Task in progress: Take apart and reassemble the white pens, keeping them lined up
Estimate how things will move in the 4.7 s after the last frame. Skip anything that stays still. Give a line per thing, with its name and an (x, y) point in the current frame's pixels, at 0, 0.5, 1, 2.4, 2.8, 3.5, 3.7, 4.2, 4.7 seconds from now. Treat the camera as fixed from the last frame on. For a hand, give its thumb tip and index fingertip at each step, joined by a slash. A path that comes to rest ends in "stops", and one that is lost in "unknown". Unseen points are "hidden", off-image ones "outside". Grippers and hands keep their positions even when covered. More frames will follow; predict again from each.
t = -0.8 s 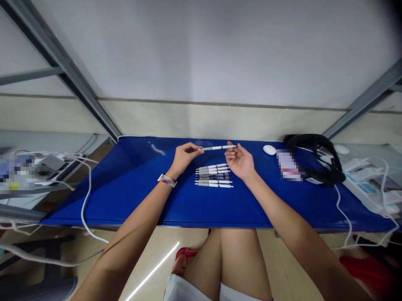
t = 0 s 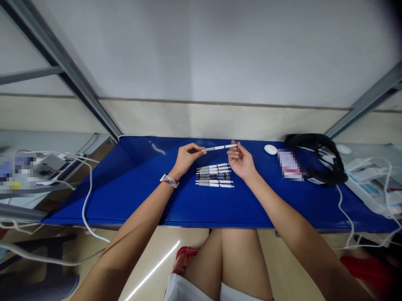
white pen: (219, 148) (221, 148) (222, 149) (216, 164) stops
white pen: (215, 185) (215, 185) (215, 185) (215, 185) (215, 185) (213, 185) (212, 189) (214, 173) (215, 150)
left hand: (207, 152)/(204, 151) (208, 153)/(204, 151) (208, 153)/(204, 152) (207, 163)/(207, 166) (208, 152)/(211, 156) (200, 145)/(204, 151) (200, 146)/(204, 152) (206, 147)/(210, 154) (208, 151)/(208, 151)
right hand: (236, 142)/(234, 143) (237, 139)/(235, 144) (239, 138)/(235, 143) (225, 160)/(223, 164) (222, 158)/(218, 156) (211, 192)/(208, 194) (215, 191)/(209, 192) (218, 175)/(213, 174) (226, 150)/(225, 148)

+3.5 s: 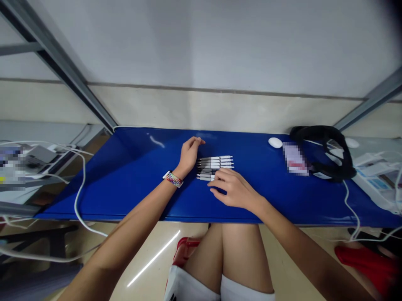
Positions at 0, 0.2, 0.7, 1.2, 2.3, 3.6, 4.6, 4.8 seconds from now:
white pen: (214, 179) (213, 183) (216, 167) (217, 143) (217, 145) (221, 140) stops
left hand: (201, 137)/(205, 144) (201, 138)/(205, 145) (207, 139)/(211, 146) (210, 144)/(209, 144) (207, 141)/(207, 146) (203, 140)/(201, 140) (198, 134)/(197, 145) (200, 135)/(198, 147)
right hand: (213, 187)/(209, 188) (217, 186)/(211, 187) (220, 169)/(214, 168) (229, 143)/(227, 141) (231, 143)/(229, 141) (240, 140)/(239, 139) (245, 140)/(244, 138) (243, 140)/(243, 139)

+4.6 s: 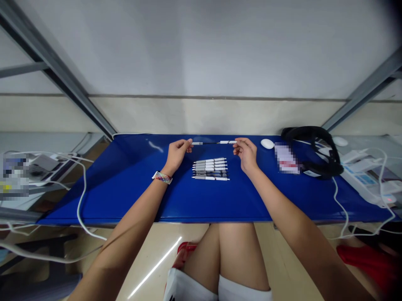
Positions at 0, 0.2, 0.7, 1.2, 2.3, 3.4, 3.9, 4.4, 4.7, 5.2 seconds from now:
white pen: (215, 143) (215, 144) (212, 147) (213, 148) (210, 149) (212, 146) stops
left hand: (192, 139)/(192, 149) (194, 140)/(193, 151) (202, 148)/(203, 145) (202, 150)/(203, 141) (203, 153)/(201, 151) (203, 151)/(199, 147) stops
right hand: (237, 143)/(237, 141) (235, 143)/(235, 142) (226, 146)/(226, 146) (224, 147)/(224, 147) (223, 147)/(224, 148) (229, 142)/(221, 143) (230, 142)/(226, 141) (230, 140)/(229, 141) (231, 140)/(229, 140) (228, 141)/(223, 143)

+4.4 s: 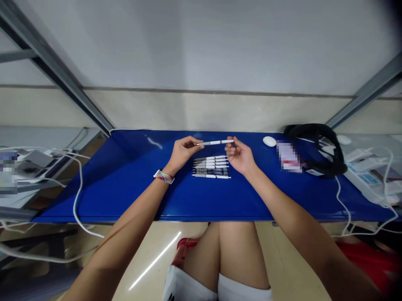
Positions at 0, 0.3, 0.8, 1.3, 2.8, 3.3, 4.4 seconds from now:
white pen: (215, 142) (215, 143) (212, 143) (211, 154) hidden (210, 155) (210, 155)
white pen: (212, 176) (212, 176) (212, 176) (212, 176) (216, 160) (212, 146) (210, 145)
left hand: (205, 147)/(202, 144) (205, 146)/(202, 145) (204, 147)/(201, 145) (202, 153)/(203, 156) (209, 152)/(208, 156) (201, 143)/(201, 145) (196, 137)/(199, 149)
right hand: (232, 136)/(231, 138) (233, 136)/(231, 137) (230, 138)/(225, 140) (223, 153)/(220, 155) (212, 161)/(209, 160) (223, 146)/(221, 146) (225, 144)/(225, 142)

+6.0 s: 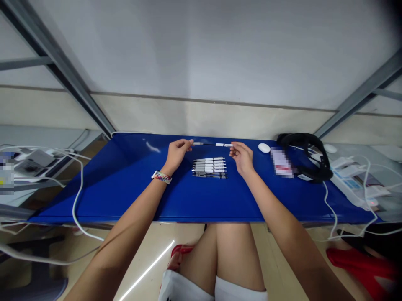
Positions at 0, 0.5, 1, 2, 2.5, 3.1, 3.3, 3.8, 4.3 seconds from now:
left hand: (194, 140)/(193, 148) (193, 140)/(192, 150) (193, 140)/(193, 148) (202, 150)/(203, 147) (201, 152)/(201, 142) (203, 153)/(201, 152) (203, 153)/(201, 153) (203, 149)/(201, 146) (205, 150)/(204, 148)
right hand: (233, 145)/(233, 144) (234, 145)/(233, 144) (234, 145)/(233, 144) (222, 148)/(221, 147) (222, 149)/(221, 147) (223, 148)/(222, 147) (223, 149)/(223, 147) (227, 145)/(222, 144) (232, 140)/(225, 141)

